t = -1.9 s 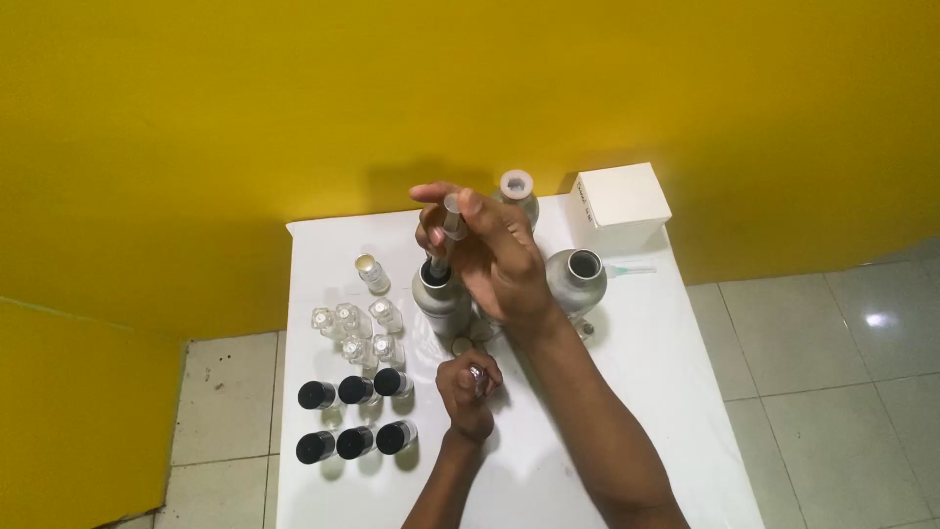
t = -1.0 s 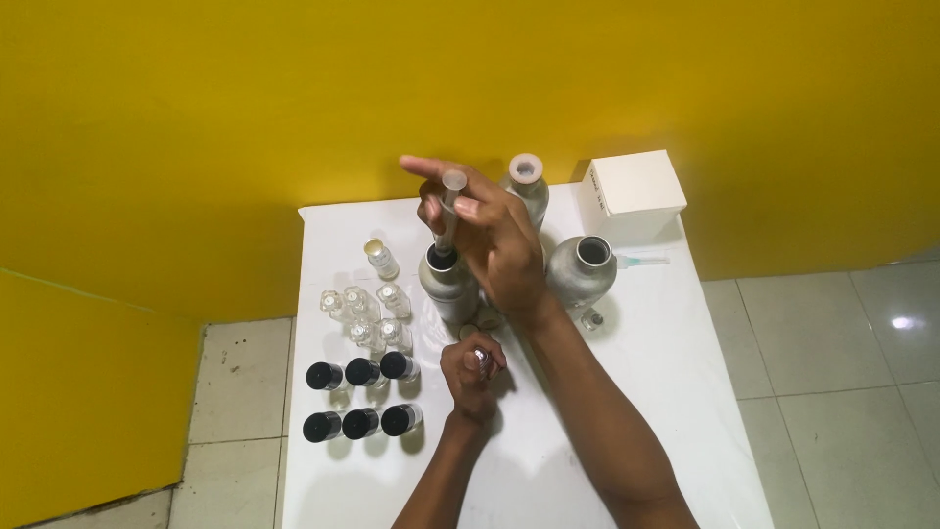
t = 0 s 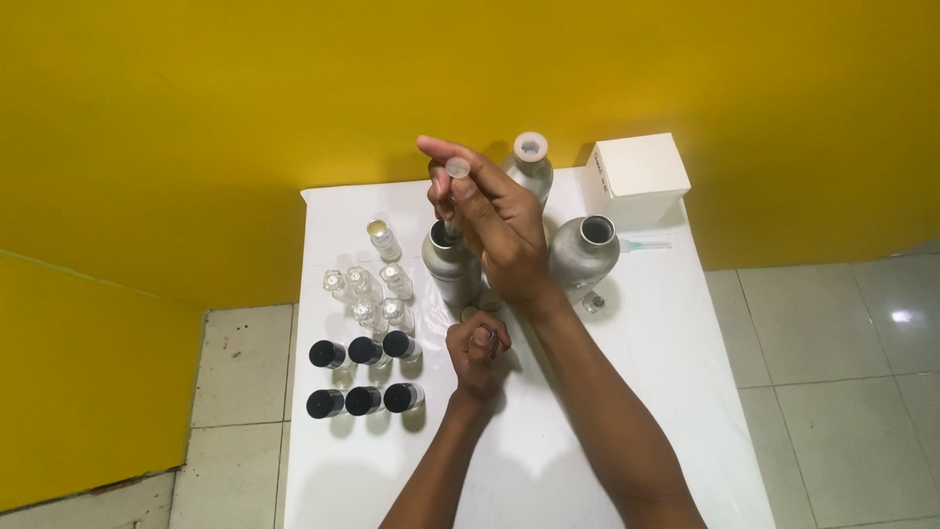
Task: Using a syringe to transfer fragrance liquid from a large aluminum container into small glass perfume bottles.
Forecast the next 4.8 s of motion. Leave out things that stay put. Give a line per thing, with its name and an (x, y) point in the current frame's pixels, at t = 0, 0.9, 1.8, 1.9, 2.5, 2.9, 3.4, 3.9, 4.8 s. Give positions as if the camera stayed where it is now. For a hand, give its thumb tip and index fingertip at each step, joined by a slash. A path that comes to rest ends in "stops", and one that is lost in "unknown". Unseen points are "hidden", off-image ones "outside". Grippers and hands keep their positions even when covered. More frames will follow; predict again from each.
right hand: (464, 185)/(427, 141) (458, 178)/(423, 158) (463, 173)/(429, 158) (463, 173)/(429, 156) (464, 174)/(430, 156) (459, 177)/(425, 159) (462, 173)/(421, 174) (466, 177)/(424, 171) (474, 176)/(433, 160)

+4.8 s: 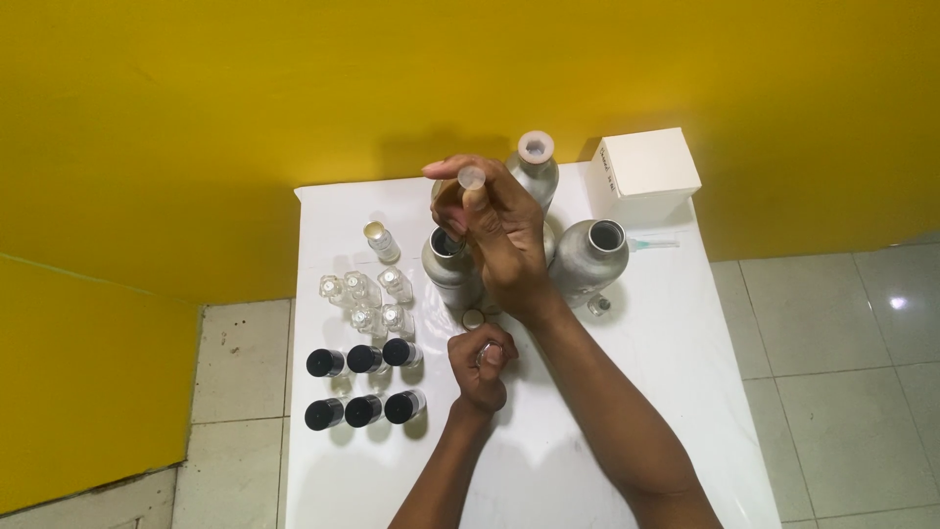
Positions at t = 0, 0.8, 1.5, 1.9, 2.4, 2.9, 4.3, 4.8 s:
right hand: (477, 191)/(433, 173) (476, 193)/(434, 166) (472, 190)/(430, 157) (464, 187)/(424, 168) (476, 182)/(439, 169) (494, 182)/(456, 162) (496, 190)/(451, 160) (484, 209)/(440, 180)

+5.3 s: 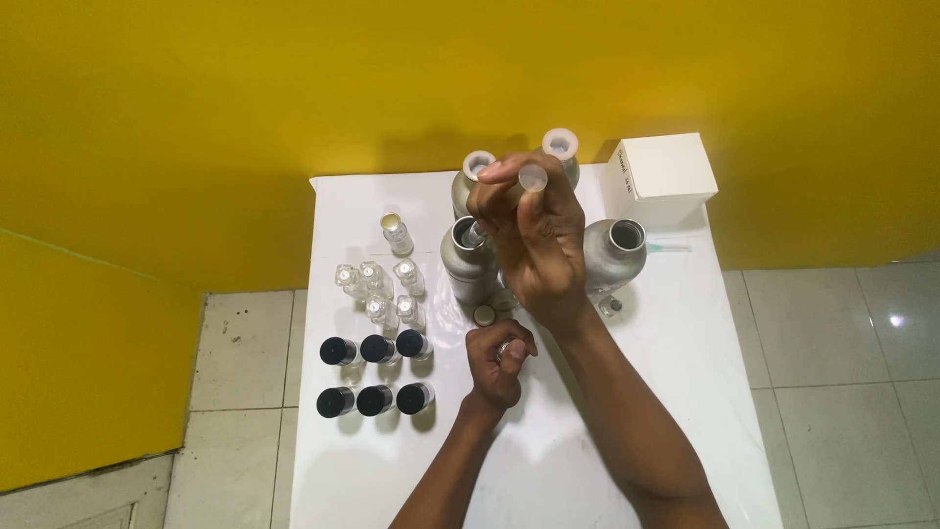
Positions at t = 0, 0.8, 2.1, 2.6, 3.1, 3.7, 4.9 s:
clear plastic syringe: (502, 209) (496, 199) (496, 180) (536, 182) (644, 186) (753, 229) (663, 344)
small clear glass perfume bottle: (507, 350) (505, 350) (502, 348) (502, 347) (495, 324) (511, 312) (520, 332)
left hand: (523, 340)/(532, 353) (524, 339)/(532, 352) (515, 340)/(529, 351) (508, 365)/(525, 327) (514, 329)/(486, 301) (534, 314)/(512, 286) (538, 338)/(526, 310)
right hand: (537, 197)/(489, 173) (479, 236)/(480, 151) (466, 205)/(483, 155) (495, 200)/(524, 160) (611, 201)/(640, 161) (769, 241)/(740, 246) (668, 351)/(700, 339)

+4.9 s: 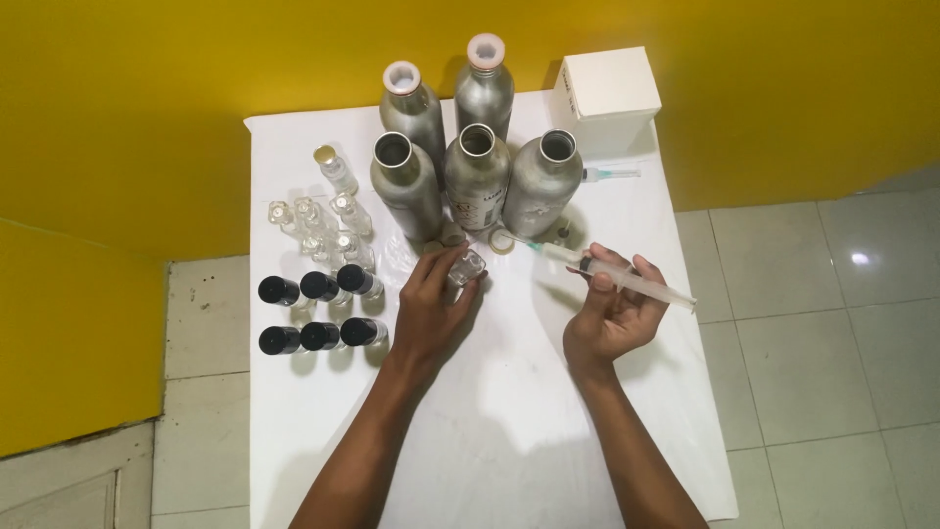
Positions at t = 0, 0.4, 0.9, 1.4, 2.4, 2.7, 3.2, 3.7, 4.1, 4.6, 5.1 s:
clear plastic syringe: (605, 270) (591, 279) (597, 272) (565, 266) stops
left hand: (484, 277)/(470, 248) (482, 278)/(472, 247) (483, 279)/(472, 246) (482, 278)/(474, 249) (479, 281)/(473, 256) (478, 281)/(474, 257) (478, 281)/(476, 255) (477, 280)/(473, 253) (482, 287)/(479, 252) (483, 282)/(492, 254) (497, 275)/(480, 232)
right hand: (610, 276)/(643, 262) (589, 277)/(624, 261) (601, 271)/(629, 256) (553, 264)/(631, 235) (548, 268)/(626, 241) (552, 265)/(629, 238) (546, 268)/(618, 242) (557, 263)/(634, 236) (552, 265)/(633, 240) (553, 268)/(638, 247) (554, 271)/(635, 255)

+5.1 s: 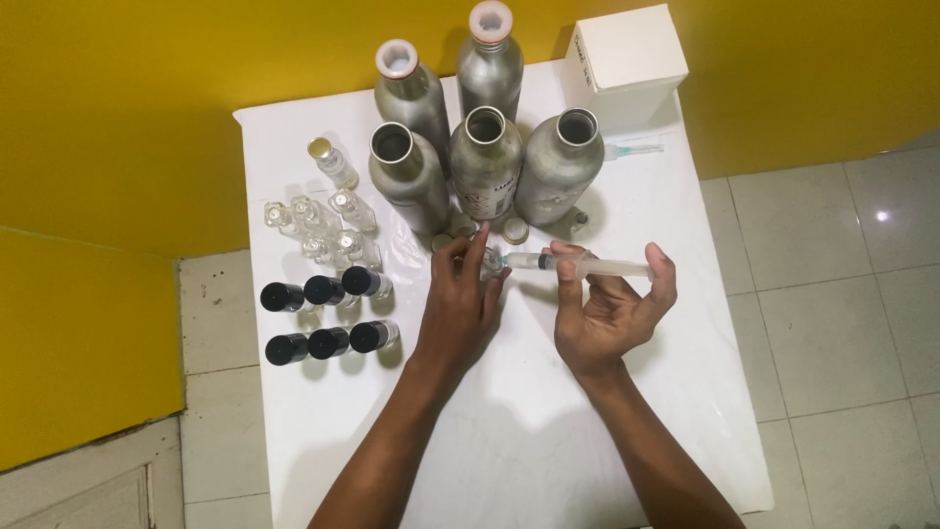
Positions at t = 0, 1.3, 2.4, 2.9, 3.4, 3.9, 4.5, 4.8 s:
clear plastic syringe: (573, 264) (579, 259) (576, 261) (574, 257) (576, 265) (575, 270) (573, 258) (560, 229)
small clear glass perfume bottle: (488, 264) (487, 266) (486, 272) (482, 265) (482, 270) (480, 278) (481, 279) (472, 275)
left hand: (505, 271)/(485, 227) (489, 279)/(490, 247) (487, 281)/(491, 254) (486, 280)/(480, 244) (484, 286)/(482, 250) (483, 297)/(481, 260) (495, 290)/(480, 266) (500, 279)/(469, 254)
right hand: (566, 266)/(655, 247) (574, 254)/(664, 228) (578, 258)/(655, 228) (581, 260)/(649, 230) (583, 271)/(642, 245) (579, 274)/(640, 248) (561, 263)/(639, 222) (545, 232)/(644, 163)

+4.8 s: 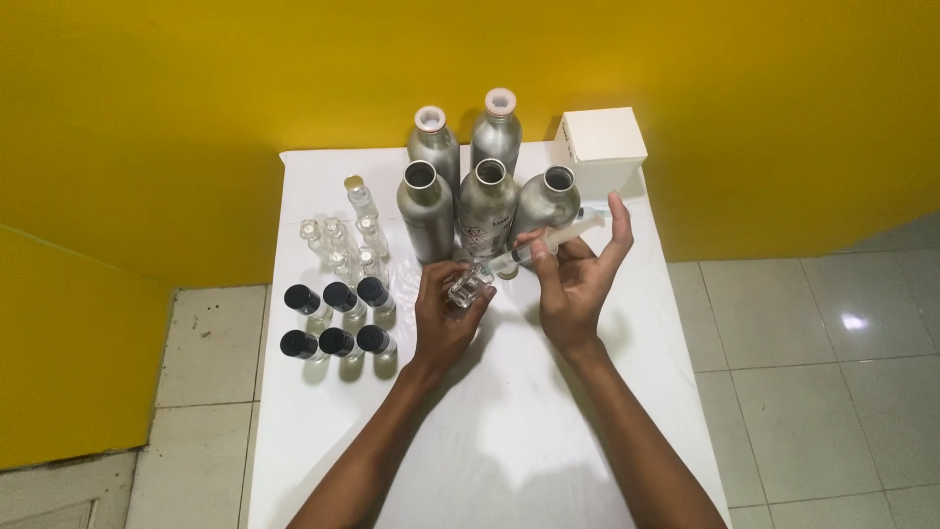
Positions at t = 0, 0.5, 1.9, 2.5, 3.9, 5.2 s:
clear plastic syringe: (546, 241) (520, 205) (523, 159) (528, 155) (532, 144) (545, 141)
small clear glass perfume bottle: (470, 285) (460, 278) (463, 255) (464, 254) (475, 250) (477, 255)
left hand: (494, 291)/(469, 266) (489, 280)/(455, 258) (492, 253)/(447, 234) (485, 251)/(450, 235) (496, 262)/(462, 227) (504, 260)/(473, 228)
right hand: (535, 243)/(612, 193) (510, 203)/(521, 187) (604, 107)/(539, 171) (584, 101)/(546, 163) (593, 109)/(537, 153) (591, 103)/(538, 85)

